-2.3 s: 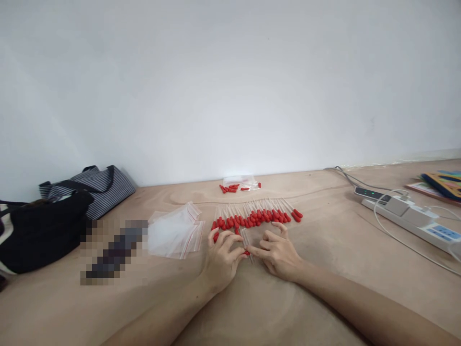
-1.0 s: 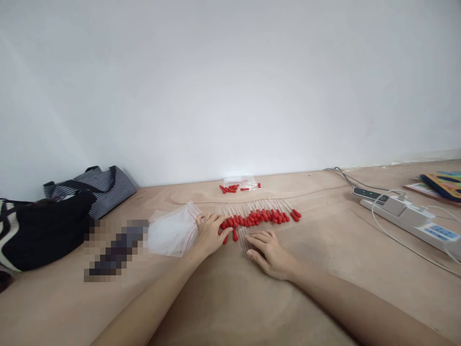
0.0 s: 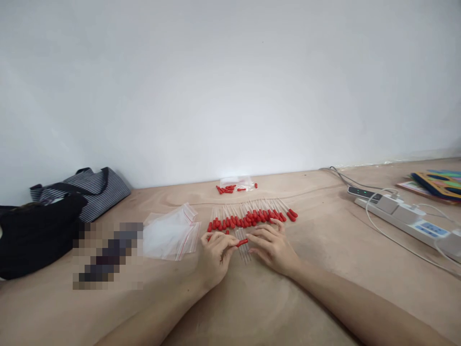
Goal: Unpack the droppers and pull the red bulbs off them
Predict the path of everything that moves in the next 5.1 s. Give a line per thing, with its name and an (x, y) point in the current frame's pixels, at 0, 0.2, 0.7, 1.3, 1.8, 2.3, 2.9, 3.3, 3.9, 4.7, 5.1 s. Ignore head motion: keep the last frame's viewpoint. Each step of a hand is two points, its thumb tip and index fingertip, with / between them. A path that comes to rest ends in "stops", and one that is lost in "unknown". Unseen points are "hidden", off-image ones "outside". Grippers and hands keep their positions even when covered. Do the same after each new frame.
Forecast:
red dropper bulb: (241, 243) (244, 245) (242, 250) (241, 251) (215, 240) (216, 240) hidden hidden hidden hidden hidden
clear dropper tube: (253, 239) (255, 243) (252, 248) (251, 249) (256, 237) (247, 246) (246, 247) (246, 247) hidden hidden hidden
red dropper bulb: hidden hidden hidden hidden hidden hidden (228, 226) (226, 221) (244, 249) stops
clear dropper tube: hidden hidden hidden hidden hidden hidden hidden (226, 210) (256, 247) (252, 246) (250, 247)
left hand: (234, 245)/(238, 247) (238, 248)/(242, 247) (241, 250)/(241, 253) (238, 249)/(238, 254) (225, 241)/(217, 238) (227, 242)/(216, 241) (237, 227)/(233, 224) (225, 221)/(226, 220) (236, 250)/(240, 251) (242, 248)/(244, 245) (241, 248)/(240, 251)
right hand: (252, 247)/(246, 239) (254, 244)/(247, 244) (254, 247)/(250, 253) (258, 248)/(239, 246) (263, 240)/(252, 237) (249, 247)/(244, 246) (255, 240)/(249, 234) (255, 241)/(251, 241) (256, 241)/(246, 237) (253, 245)/(243, 244) (254, 247)/(239, 246)

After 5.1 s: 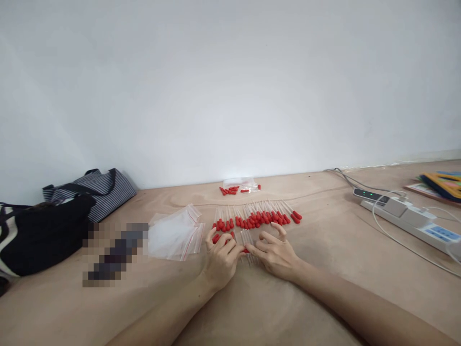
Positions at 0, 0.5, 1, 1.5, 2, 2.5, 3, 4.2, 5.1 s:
red dropper bulb: (246, 250) (234, 244) (210, 232) (211, 241) (211, 241) hidden hidden hidden hidden
clear dropper tube: (254, 249) (262, 240) (259, 240) (252, 247) (251, 248) hidden hidden hidden hidden
red dropper bulb: hidden hidden (214, 227) (214, 227) (214, 225) (235, 244) (246, 249) (232, 239) (209, 235)
clear dropper tube: hidden hidden hidden (216, 215) (216, 214) (246, 236) (256, 248) (265, 231) (253, 247)
left hand: (245, 249)/(244, 252) (233, 243)/(235, 244) (207, 236)/(209, 229) (208, 228)/(206, 230) (212, 223)/(208, 232) (231, 246)/(231, 248) (248, 251)/(249, 246) (230, 239)/(231, 236) (217, 231)/(207, 235)
right hand: (258, 249)/(243, 247) (268, 241)/(255, 233) (265, 244)/(255, 243) (257, 245)/(251, 244) (261, 241)/(256, 234) (259, 245)/(252, 230) (255, 247)/(252, 248) (272, 236)/(261, 231) (254, 249)/(249, 251)

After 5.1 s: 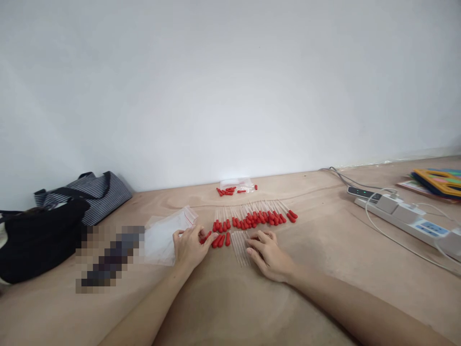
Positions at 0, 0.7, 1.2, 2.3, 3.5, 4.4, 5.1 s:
red dropper bulb: (215, 227) (216, 225) (234, 242) (245, 247) (234, 241) (208, 239) hidden
clear dropper tube: (215, 214) (216, 213) (246, 238) (255, 246) (259, 235) (252, 248) (251, 248)
clear dropper tube: hidden hidden hidden hidden hidden (221, 216) (229, 223)
left hand: (214, 232)/(204, 237) (217, 220)/(213, 227) (233, 243)/(232, 246) (244, 247)/(247, 247) (232, 241)/(234, 239) (212, 223)/(207, 230) (219, 230)/(219, 232)
right hand: (250, 249)/(246, 251) (255, 245)/(246, 240) (254, 244)/(247, 229) (258, 246)/(245, 245) (266, 241)/(255, 234) (255, 243)/(249, 246) (257, 241)/(250, 226)

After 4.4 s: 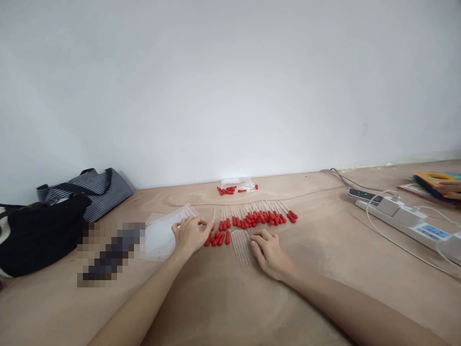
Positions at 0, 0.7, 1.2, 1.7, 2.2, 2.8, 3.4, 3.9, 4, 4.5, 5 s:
red dropper bulb: (220, 227) (217, 227) (240, 245) (244, 249) (242, 247) (203, 233) hidden hidden hidden hidden hidden
clear dropper tube: (221, 214) (230, 222) (251, 243) (253, 248) (252, 247) (258, 239) (253, 248) (253, 250) (253, 250) hidden hidden
red dropper bulb: hidden hidden (221, 227) (221, 227) (221, 227) (221, 227) (221, 227) (219, 224) (213, 216) (240, 247) (243, 248)
clear dropper tube: hidden hidden hidden hidden hidden (222, 215) (222, 215) (220, 212) (217, 201) (251, 243) (253, 247)
left hand: (212, 222)/(207, 229) (219, 228)/(219, 230) (240, 246)/(240, 247) (242, 249)/(242, 251) (238, 248)/(241, 251) (209, 233)/(201, 235) (214, 222)/(210, 228) (218, 218)/(216, 227) (214, 215)/(214, 222) (240, 247)/(238, 250) (242, 249)/(243, 249)
right hand: (254, 242)/(249, 245) (257, 240)/(250, 225) (254, 242)/(243, 242) (256, 247)/(251, 251) (260, 248)/(243, 245) (267, 242)/(255, 239) (256, 242)/(250, 243) (259, 239)/(253, 240) (258, 240)/(253, 240) (253, 243)/(249, 235) (253, 245)/(249, 246)

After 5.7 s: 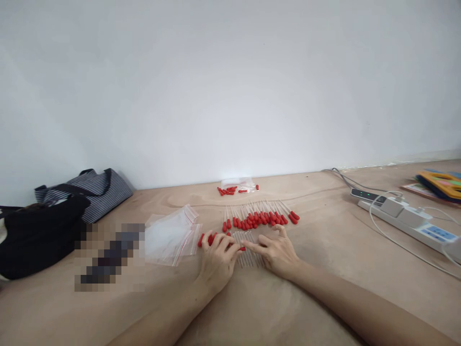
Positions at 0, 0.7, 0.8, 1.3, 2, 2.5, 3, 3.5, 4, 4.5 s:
red dropper bulb: (242, 249) (201, 232) (199, 235) hidden hidden hidden hidden hidden hidden hidden
clear dropper tube: (252, 249) (258, 240) (257, 244) (256, 252) (256, 252) hidden hidden hidden hidden hidden
red dropper bulb: (225, 228) (225, 228) (225, 228) (224, 227) (217, 220) (245, 248) (246, 249) (246, 250) (244, 250) (210, 232)
clear dropper tube: hidden (226, 214) (226, 214) (226, 214) (225, 212) (256, 248) (256, 249) (255, 250) (255, 249) (261, 237)
left hand: (240, 249)/(241, 250) (207, 232)/(200, 234) (205, 231)/(199, 236) (221, 223)/(216, 228) (214, 223)/(214, 227) (243, 248)/(245, 248) (245, 249)/(246, 250) (243, 250)/(245, 252) (240, 248)/(244, 250) (213, 232)/(214, 230)
right hand: (263, 246)/(244, 241) (263, 243)/(253, 245) (260, 244)/(252, 246) (259, 241)/(253, 241) (260, 240)/(257, 233) (251, 251)/(248, 245) (257, 247)/(249, 248) (259, 250)/(244, 246) (260, 245)/(255, 248) (269, 239)/(261, 238)

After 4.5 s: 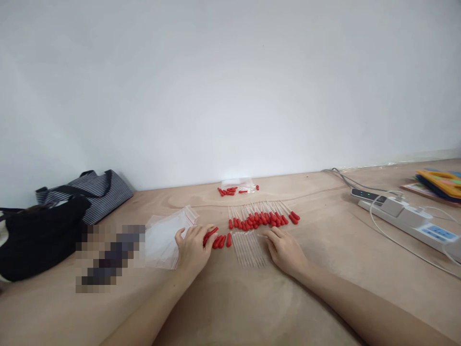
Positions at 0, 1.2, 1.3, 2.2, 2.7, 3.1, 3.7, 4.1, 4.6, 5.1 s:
clear dropper tube: (262, 237) (260, 250) (260, 250) hidden hidden hidden hidden hidden hidden hidden
red dropper bulb: (230, 224) (231, 223) (223, 217) (243, 247) (246, 248) (247, 249) (247, 250) (247, 250) (220, 227) (215, 234)
clear dropper tube: (230, 212) (231, 210) (228, 206) (254, 245) (256, 247) (255, 249) (256, 249) (256, 249) (265, 239) (261, 246)
left hand: (214, 233)/(215, 230) (229, 216)/(224, 222) (223, 217)/(221, 222) (243, 248)/(244, 246) (244, 249)/(247, 248) (246, 250)/(248, 250) (245, 251)/(247, 251) (244, 251)/(246, 252) (222, 229)/(221, 226) (221, 222)/(216, 228)
right hand: (270, 239)/(262, 238) (262, 240)/(258, 236) (262, 241)/(258, 236) (257, 244)/(249, 241) (252, 248)/(251, 250) (258, 248)/(251, 251) (261, 252)/(247, 249) (263, 251)/(245, 247) (273, 238)/(265, 242) (264, 241)/(257, 245)

